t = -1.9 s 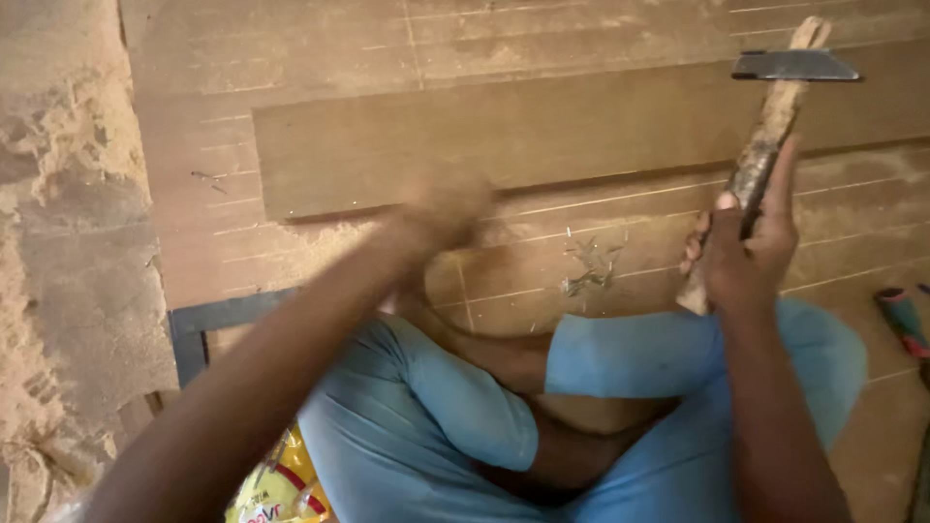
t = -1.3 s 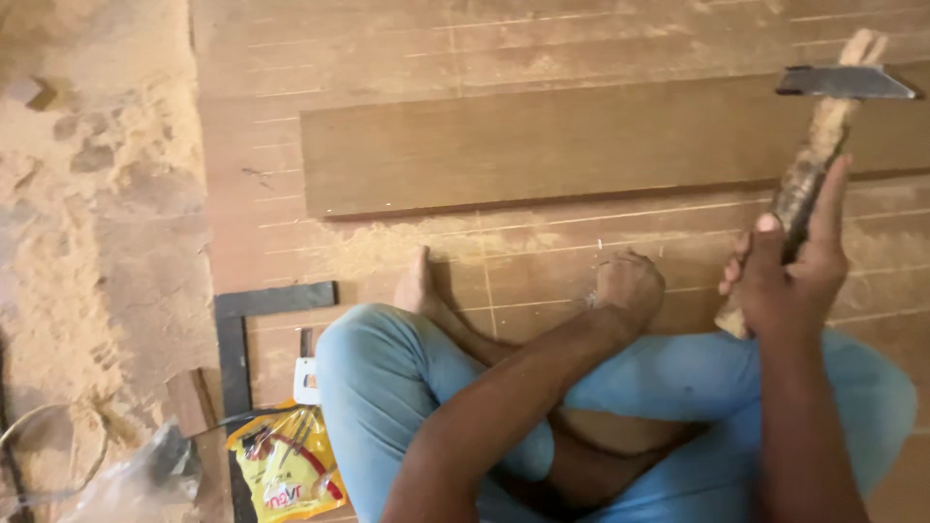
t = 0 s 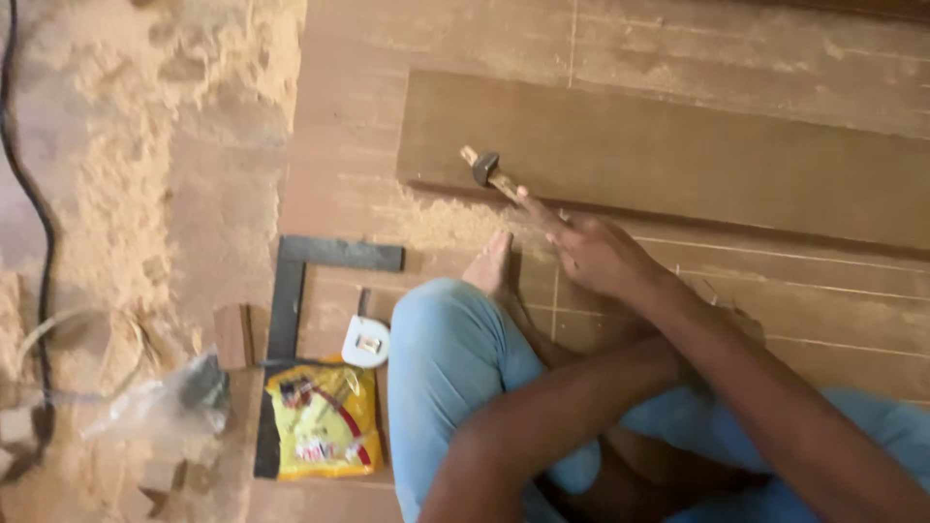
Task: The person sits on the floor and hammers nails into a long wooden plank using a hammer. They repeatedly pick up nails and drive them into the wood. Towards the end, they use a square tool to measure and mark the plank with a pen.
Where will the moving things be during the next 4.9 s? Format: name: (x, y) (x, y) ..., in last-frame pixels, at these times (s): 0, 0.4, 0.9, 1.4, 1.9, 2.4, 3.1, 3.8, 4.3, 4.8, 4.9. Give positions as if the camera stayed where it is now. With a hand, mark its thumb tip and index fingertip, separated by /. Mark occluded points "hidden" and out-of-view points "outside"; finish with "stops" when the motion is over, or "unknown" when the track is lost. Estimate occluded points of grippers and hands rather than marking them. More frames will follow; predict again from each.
hammer with wooden handle: (509, 187) (635, 146) (510, 157) (513, 162) (525, 160) (556, 164) (552, 163) (568, 174) (599, 164) (559, 158) (554, 164)
small metal nail: hidden hidden hidden hidden (470, 123) (500, 128) (482, 116) (517, 130) (526, 135) (521, 144) (520, 144)
left hand: (716, 345)/(719, 321) (710, 344)/(712, 324) (689, 340)/(692, 322) (680, 340)/(682, 325) (477, 106)/(475, 106) (492, 113)/(489, 112) (472, 110)/(473, 108) (511, 129)/(509, 123) (523, 146)/(524, 124) (519, 151)/(511, 104) (521, 153)/(510, 102)
right hand: (555, 242)/(530, 189) (635, 221)/(666, 136) (557, 209)/(523, 151) (556, 220)/(525, 156) (558, 221)/(543, 160) (562, 210)/(565, 142) (564, 210)/(567, 149) (569, 215)/(579, 150) (591, 214)/(618, 146) (566, 214)/(572, 144) (565, 218)/(569, 150)

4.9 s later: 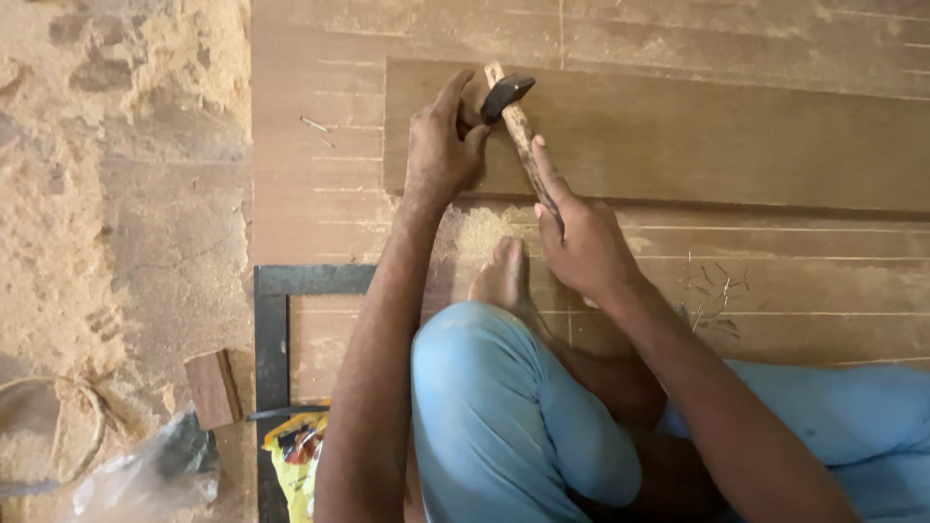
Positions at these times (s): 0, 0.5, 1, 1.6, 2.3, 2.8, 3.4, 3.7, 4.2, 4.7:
hammer with wooden handle: (526, 151) (525, 150) (593, 164) (634, 179) (606, 187) (608, 184) (618, 185) (614, 184) (566, 161) (530, 163)
left hand: (485, 132)/(469, 73) (478, 134)/(454, 66) (453, 164)/(446, 106) (457, 181)/(452, 124) (492, 128)/(491, 129) (488, 117)/(488, 108) (481, 112)/(481, 121) (487, 122)/(490, 102) (485, 130)/(467, 69) (479, 133)/(456, 67)
right hand: (540, 210)/(543, 135) (538, 207)/(542, 136) (588, 209)/(610, 131) (624, 227)/(655, 156) (600, 239)/(623, 167) (601, 235)/(625, 163) (607, 234)/(634, 162) (605, 237)/(631, 165) (570, 218)/(588, 141) (543, 220)/(546, 147)

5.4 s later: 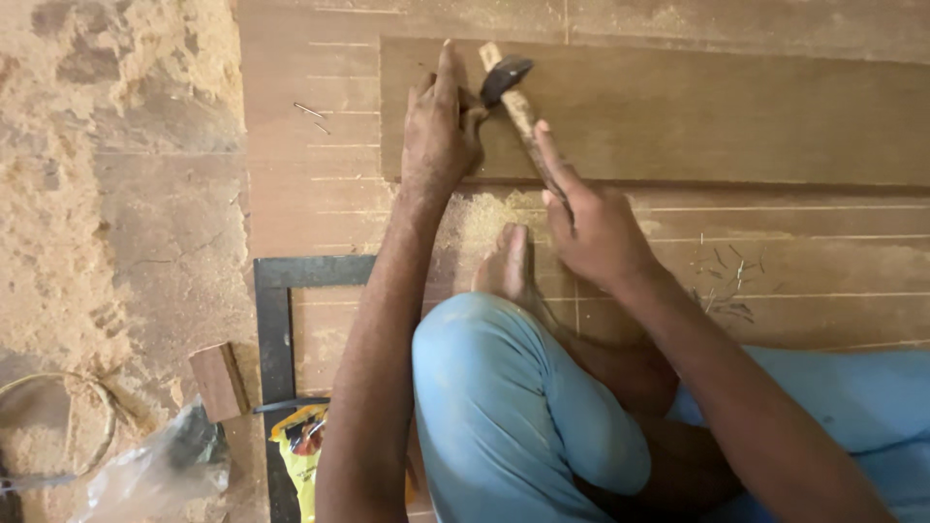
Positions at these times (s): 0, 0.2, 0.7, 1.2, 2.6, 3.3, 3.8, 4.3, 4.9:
hammer with wooden handle: (532, 141) (571, 126) (545, 94) (514, 117) (517, 101) (506, 102) (614, 159) (804, 214) (779, 209)
left hand: (482, 107)/(445, 32) (467, 122)/(449, 44) (420, 104)/(410, 40) (418, 107)/(412, 36) (414, 106)/(404, 33) (413, 103)/(397, 35) (398, 99)/(389, 29) (449, 33)/(449, 16) (463, 29)/(444, 15)
right hand: (548, 196)/(545, 121) (574, 184)/(593, 112) (559, 172)/(567, 104) (545, 184)/(541, 113) (540, 168)/(542, 98) (532, 171)/(527, 90) (621, 218)/(633, 137) (777, 257)/(827, 193) (761, 254)/(805, 187)

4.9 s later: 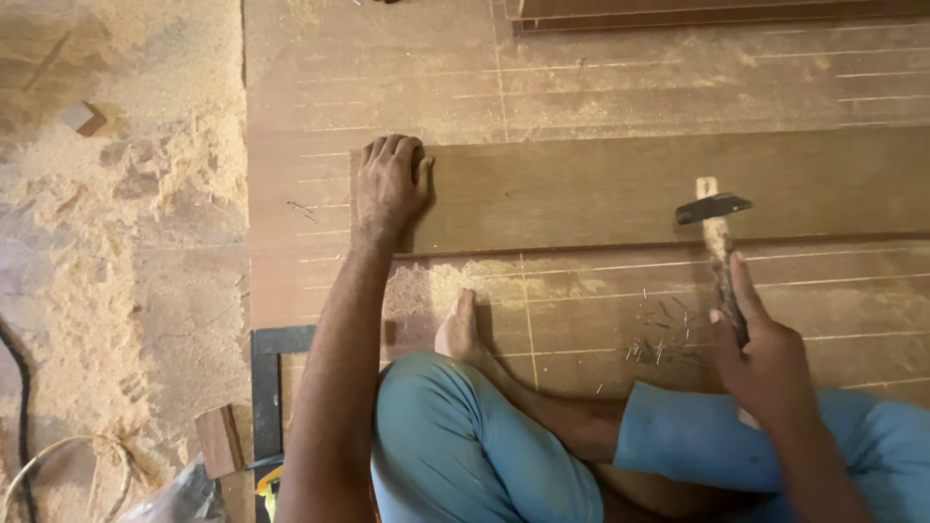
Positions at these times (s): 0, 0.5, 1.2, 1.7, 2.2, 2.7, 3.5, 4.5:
hammer with wooden handle: (722, 276) (664, 281) (725, 274) (767, 286) (874, 302) (901, 323) (916, 325) outside
small metal nail: hidden hidden hidden hidden hidden hidden (654, 338) (668, 352)
left hand: (430, 158)/(417, 149) (424, 152)/(410, 154) (382, 162)/(385, 151) (477, 256)/(507, 205) (583, 328)/(615, 309) (655, 357)/(654, 338) (651, 353)/(643, 353) (658, 355)/(661, 346)
right hand: (715, 319)/(741, 255) (676, 333)/(686, 270) (714, 316)/(750, 260) (749, 329)/(794, 275) (838, 339)/(903, 289) (857, 354)/outside (869, 353)/outside (917, 358)/outside

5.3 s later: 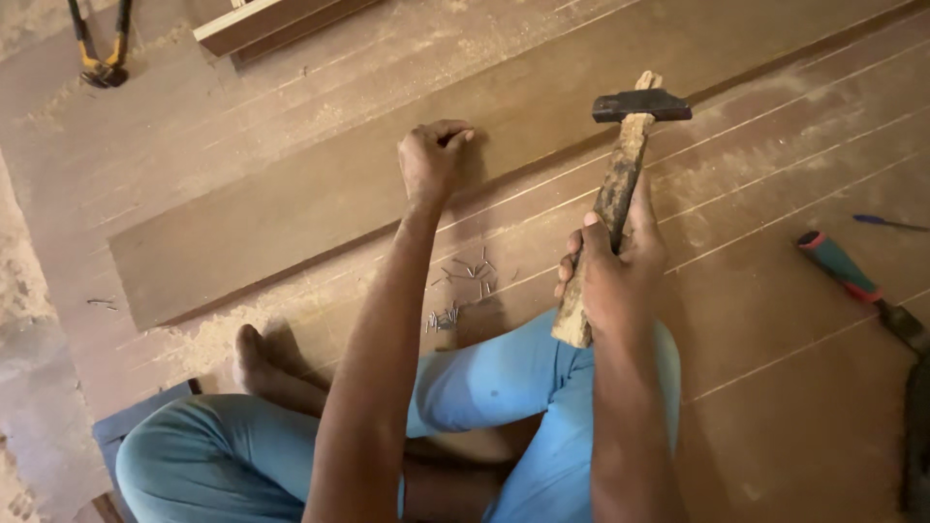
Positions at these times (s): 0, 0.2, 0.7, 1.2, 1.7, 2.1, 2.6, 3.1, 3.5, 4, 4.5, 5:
hammer with wooden handle: (618, 189) (617, 189) (606, 189) (492, 143) (510, 141) (689, 250) (743, 366) (756, 363) (763, 370) (633, 250) (490, 233) (475, 226)
small metal nail: (474, 134) (471, 131) (471, 128) (469, 132) (466, 136) (441, 133) hidden hidden hidden hidden hidden hidden
left hand: (469, 132)/(464, 125) (468, 132)/(467, 124) (468, 133)/(450, 98) (467, 141)/(441, 100) (467, 143)/(439, 104) (441, 140)/(439, 131) (442, 286)/(431, 266) (360, 233)/(369, 204) (380, 239)/(386, 205) (394, 255)/(391, 192) (369, 232)/(368, 181) (368, 228)/(367, 182)
right hand: (586, 218)/(637, 161) (586, 218)/(636, 161) (572, 232)/(630, 158) (520, 193)/(505, 123) (536, 199)/(526, 132) (682, 302)/(703, 247) (723, 386)/(751, 356) (737, 384)/(751, 363) (744, 390)/(750, 374) (671, 286)/(660, 251) (528, 210)/(506, 198) (513, 199)/(498, 188)

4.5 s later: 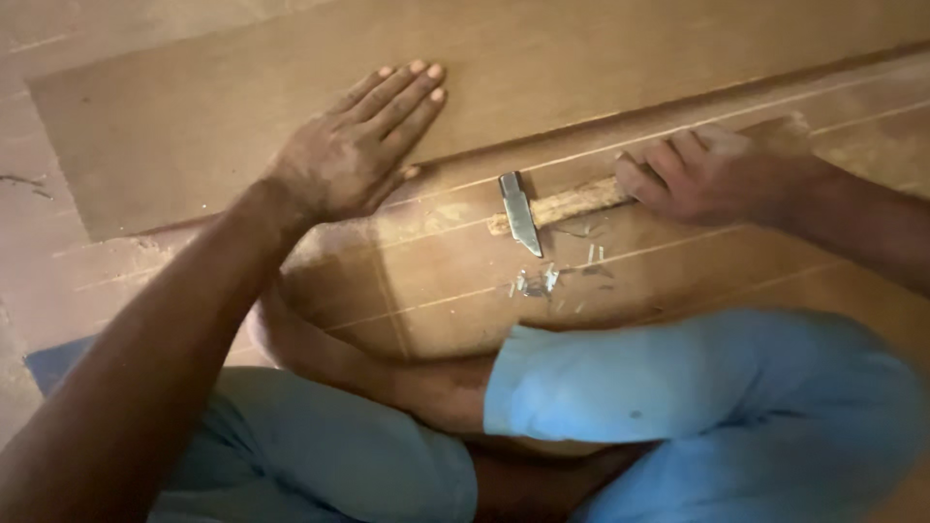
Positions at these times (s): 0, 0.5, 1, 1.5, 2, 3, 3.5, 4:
hammer with wooden handle: (589, 198) (566, 181) (587, 197) (757, 185) (748, 173) (497, 181) (747, 174) (808, 185)
long wooden plank: (480, 65) (480, 65) (480, 65) (480, 65) (490, 73) (461, 25) (466, 19) (466, 19)
left hand: (426, 169)/(436, 88) (425, 163)/(435, 89) (419, 166)/(428, 94) (358, 159)/(366, 106) (346, 185)/(354, 125) (364, 116)/(371, 54) (482, 177)/(486, 161) (517, 241)/(531, 222)
right hand: (655, 177)/(630, 154) (635, 156)/(619, 136) (666, 175)/(644, 148) (739, 256)/(750, 216) (692, 246)/(692, 222) (582, 157)/(541, 127) (718, 240)/(697, 216) (777, 202)/(749, 197)

